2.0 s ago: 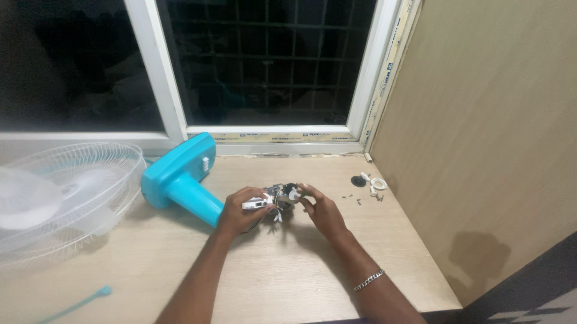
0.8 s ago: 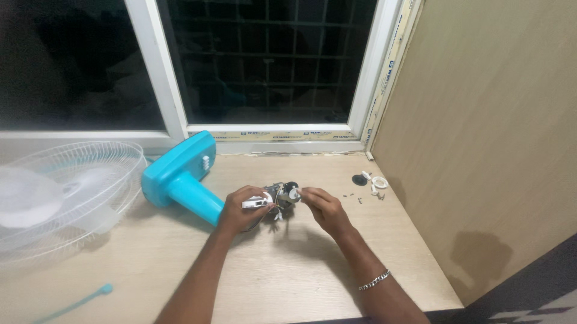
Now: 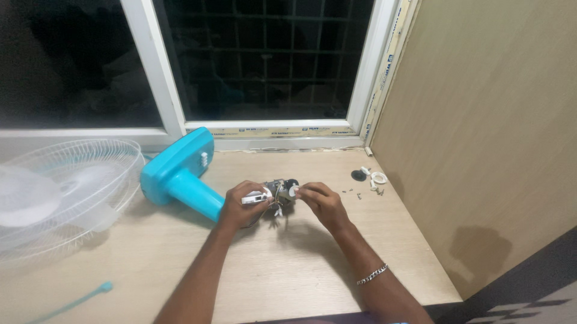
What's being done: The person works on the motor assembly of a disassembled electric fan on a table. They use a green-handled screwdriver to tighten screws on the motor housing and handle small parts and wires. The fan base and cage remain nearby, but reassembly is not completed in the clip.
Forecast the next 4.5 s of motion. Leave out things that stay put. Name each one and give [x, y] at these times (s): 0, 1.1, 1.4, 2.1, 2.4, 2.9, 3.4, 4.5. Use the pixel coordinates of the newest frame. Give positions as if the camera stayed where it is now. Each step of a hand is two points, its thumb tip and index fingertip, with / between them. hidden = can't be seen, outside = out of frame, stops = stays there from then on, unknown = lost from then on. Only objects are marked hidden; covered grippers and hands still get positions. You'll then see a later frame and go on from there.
green-handled screwdriver: hidden hidden [299, 191] [327, 185] [311, 196] stops
left hand: [271, 203]/[266, 192] [270, 198]/[265, 191] [275, 201]/[270, 192] [266, 198]/[261, 190] [266, 195]/[259, 186] [259, 185]/[256, 173] [283, 204]/[284, 180] [283, 200]/[285, 192]
right hand: [298, 199]/[296, 189] [300, 194]/[298, 186] [298, 196]/[298, 187] [316, 183]/[317, 183] [295, 214]/[298, 186] [293, 203]/[295, 186] stops

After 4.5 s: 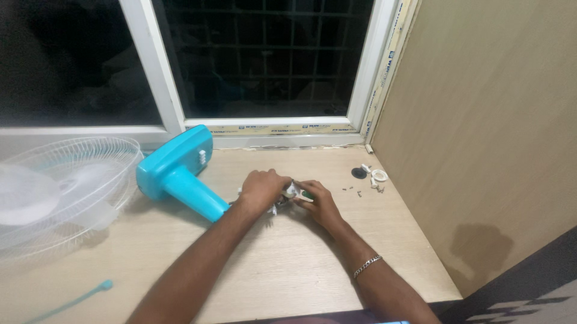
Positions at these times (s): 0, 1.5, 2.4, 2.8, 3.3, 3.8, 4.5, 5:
green-handled screwdriver: [306, 194] [313, 186] [301, 192] [306, 188] [307, 187] [301, 188] [296, 187] [296, 188]
right hand: [294, 199]/[293, 183] [307, 188]/[310, 184] [295, 195]/[305, 184] [297, 191]/[314, 181] [298, 190]/[315, 180] [295, 193]/[308, 182] [299, 192]/[298, 184] [296, 196]/[300, 186]

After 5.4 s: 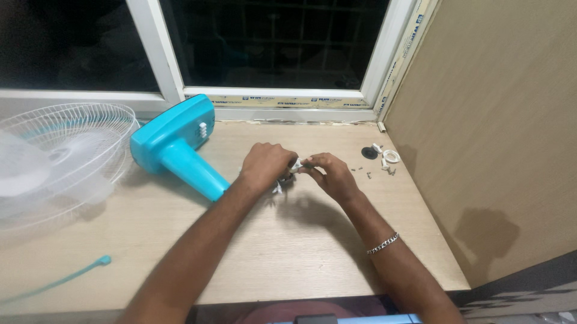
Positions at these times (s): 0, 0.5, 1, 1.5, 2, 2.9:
fan motor assembly with wires and white bracket: [287, 173] [287, 171] [286, 170] [288, 177] [287, 176] [274, 172]
green-handled screwdriver: [307, 164] [308, 162] [335, 154] [337, 172] [339, 176] [339, 176]
left hand: [287, 169]/[288, 166] [286, 167]/[286, 165] [289, 172]/[284, 161] [288, 191]/[284, 178] [280, 190]/[284, 175] [255, 173]/[252, 156]
right hand: [301, 171]/[311, 159] [299, 170]/[310, 158] [329, 156]/[331, 144] [330, 172]/[331, 158] [300, 186]/[298, 170] [288, 192]/[281, 187]

